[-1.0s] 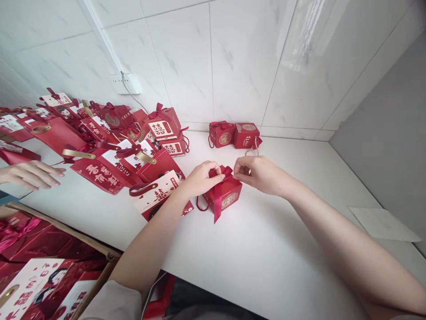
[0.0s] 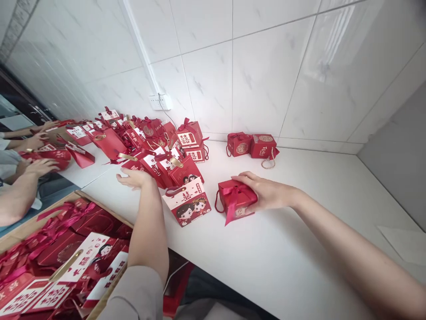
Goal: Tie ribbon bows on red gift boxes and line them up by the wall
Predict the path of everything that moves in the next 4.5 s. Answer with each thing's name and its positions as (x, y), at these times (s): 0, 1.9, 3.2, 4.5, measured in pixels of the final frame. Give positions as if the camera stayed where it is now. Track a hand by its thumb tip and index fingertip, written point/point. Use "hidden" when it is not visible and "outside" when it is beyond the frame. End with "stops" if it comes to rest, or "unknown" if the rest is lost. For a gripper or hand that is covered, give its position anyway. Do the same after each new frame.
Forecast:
red gift box with gold emblem, bow and cord handle: (238, 198) (203, 244) (229, 187) (220, 193)
cartoon couple gift bag with white flap and red strap: (188, 202) (237, 193) (255, 164) (255, 164)
left hand: (122, 167)/(127, 165) (228, 169)/(231, 166) (221, 180)/(217, 180) (221, 171)/(219, 175)
right hand: (245, 215)/(231, 179) (218, 281)/(196, 214) (241, 183)/(244, 185) (250, 238)/(246, 236)

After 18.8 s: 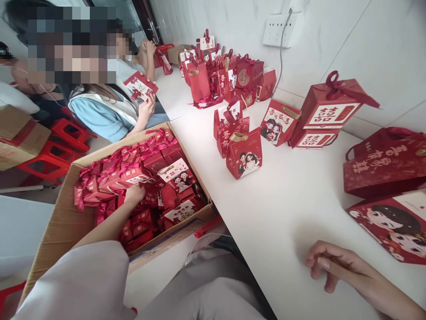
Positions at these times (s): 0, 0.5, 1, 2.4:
red gift bag with white lettered flap: (180, 212) (180, 212) (180, 212) (152, 215)

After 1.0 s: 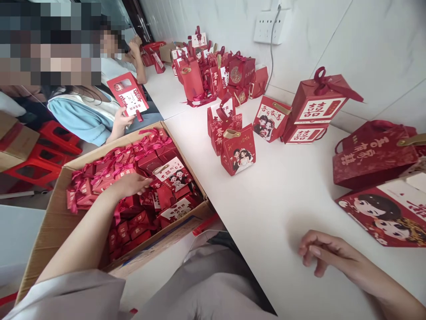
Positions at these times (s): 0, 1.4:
red gift bag with white lettered flap: (176, 212) (150, 216)
left hand: (156, 179)/(150, 188) (147, 207)/(142, 210)

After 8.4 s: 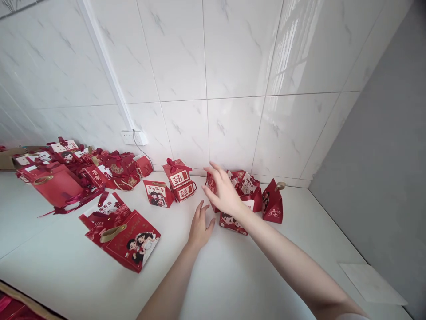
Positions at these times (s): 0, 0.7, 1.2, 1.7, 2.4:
red gift box with white double-happiness label and bow: (177, 174) (175, 172) (206, 229) (218, 240) (224, 238)
right hand: (205, 186)/(204, 169) (172, 176)/(184, 156) (206, 242)/(215, 207) (231, 231)/(228, 219) (238, 221)/(232, 219)

